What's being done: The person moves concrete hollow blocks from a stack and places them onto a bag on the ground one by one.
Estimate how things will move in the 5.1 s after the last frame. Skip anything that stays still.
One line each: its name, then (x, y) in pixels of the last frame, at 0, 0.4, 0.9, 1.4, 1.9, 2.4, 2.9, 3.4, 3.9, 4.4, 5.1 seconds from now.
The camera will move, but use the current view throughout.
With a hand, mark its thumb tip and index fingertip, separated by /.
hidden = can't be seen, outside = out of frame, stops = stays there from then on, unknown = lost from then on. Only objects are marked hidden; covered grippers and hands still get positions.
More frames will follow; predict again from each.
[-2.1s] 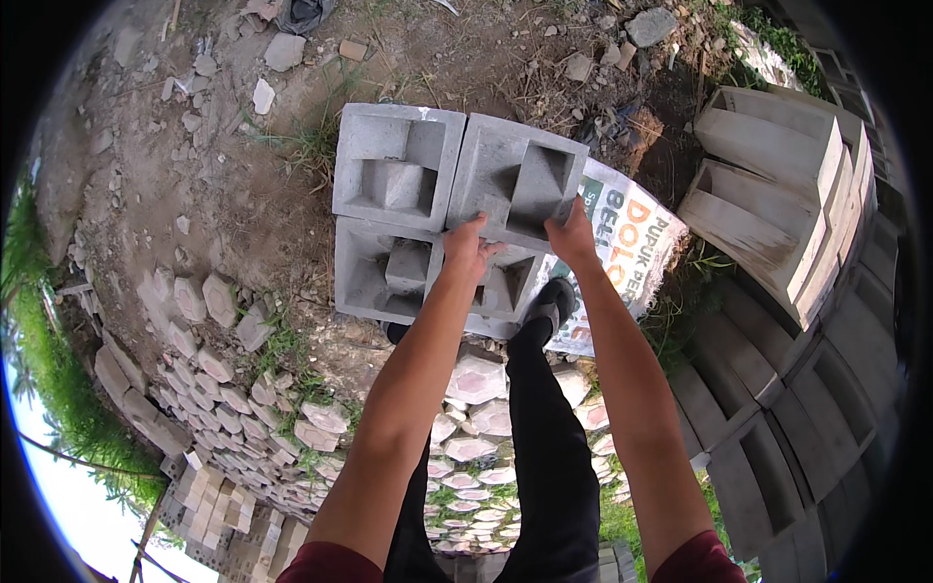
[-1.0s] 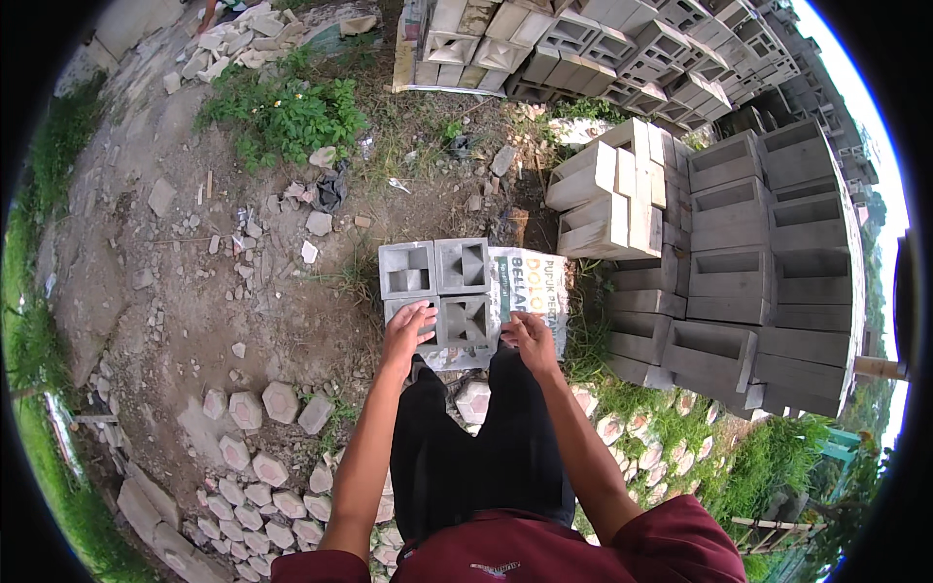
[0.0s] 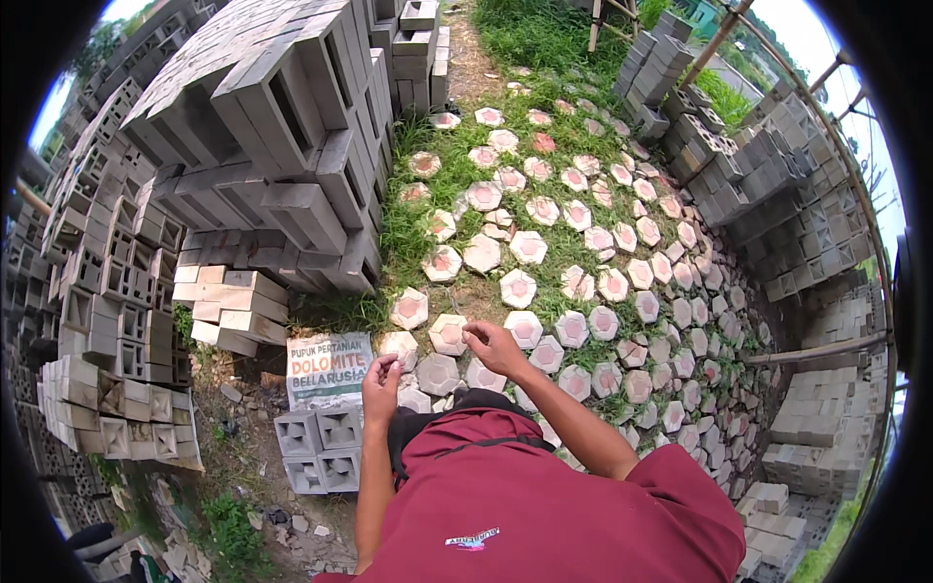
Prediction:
left hand: (394, 365)/(397, 358) (473, 297)/(475, 296) (546, 205)/(545, 208) (649, 221)/(647, 224) (713, 215)/(710, 218) (739, 190)/(737, 192) (746, 169)/(744, 172) (737, 166)/(735, 169) (726, 158)/(725, 154) (723, 160)/(724, 158) (735, 152)/(733, 158)
right hand: (466, 337)/(465, 333) (538, 316)/(537, 314) (594, 279)/(593, 279) (682, 256)/(681, 258) (728, 244)/(725, 246) (748, 219)/(743, 219) (763, 190)/(760, 192) (763, 188)/(763, 197) (734, 176)/(739, 186) (731, 179)/(737, 185) (759, 170)/(760, 172)

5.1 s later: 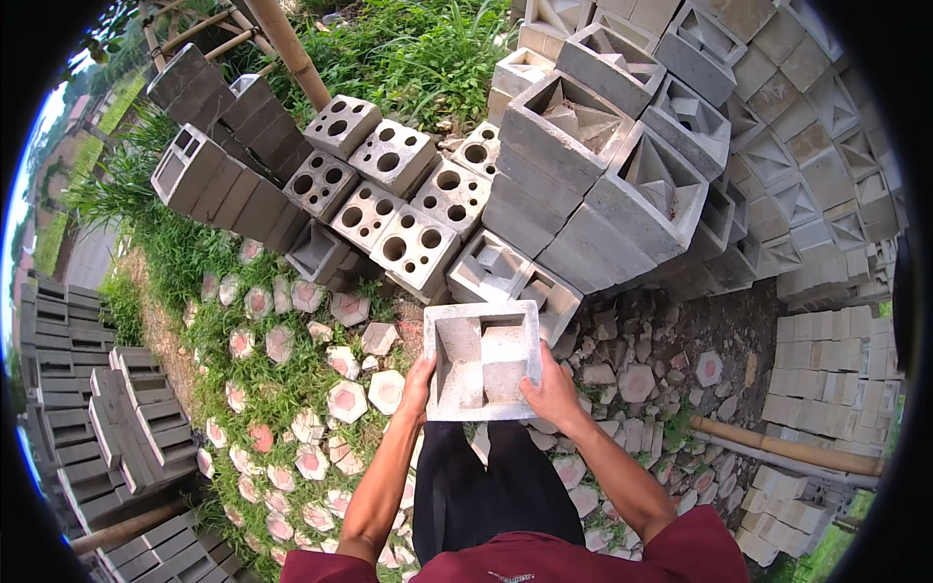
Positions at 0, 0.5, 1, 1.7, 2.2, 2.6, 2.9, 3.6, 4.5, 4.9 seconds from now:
gray square concrete hollow block: (483, 360) (439, 491) outside outside outside outside outside outside outside outside
left hand: (429, 350)/(443, 346) (383, 519)/(394, 490) outside outside outside outside outside outside outside outside
right hand: (523, 378)/(542, 341) (476, 434)/(443, 434) outside outside outside outside outside outside outside outside

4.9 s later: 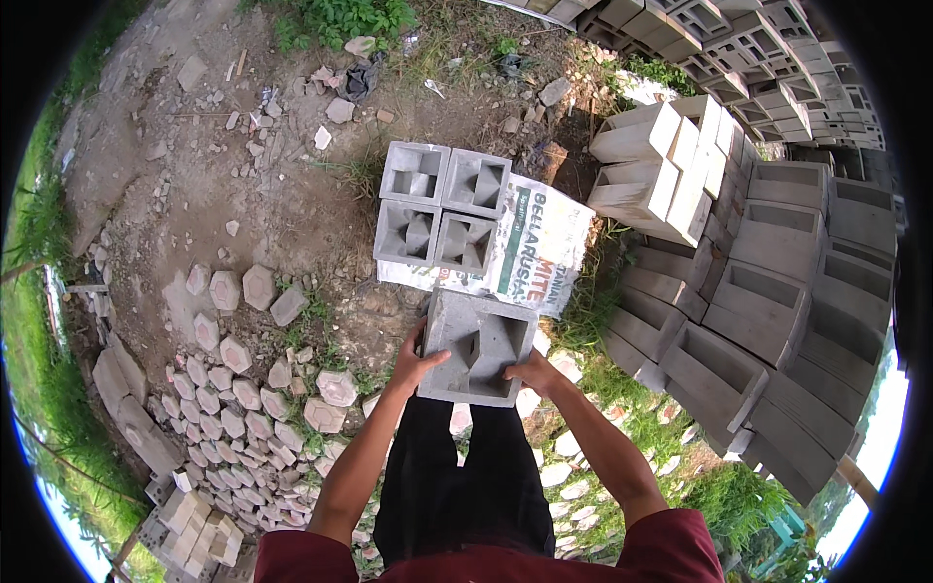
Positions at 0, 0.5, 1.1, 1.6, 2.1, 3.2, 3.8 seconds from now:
gray square concrete hollow block: (477, 348) (477, 268) (472, 248) (469, 244) (468, 244) (467, 244) (481, 231)
left hand: (449, 353)/(431, 319) (464, 297)/(454, 291) (457, 267)/(452, 265) (433, 273)/(445, 266) (431, 262)/(439, 252) (429, 267)/(441, 258) (468, 267)/(463, 259)
right hand: (507, 375)/(508, 342) (498, 290)/(505, 273) (487, 265)/(496, 243) (487, 253)/(499, 241) (507, 242)/(505, 250) (502, 241)/(504, 247) (519, 281)/(523, 279)

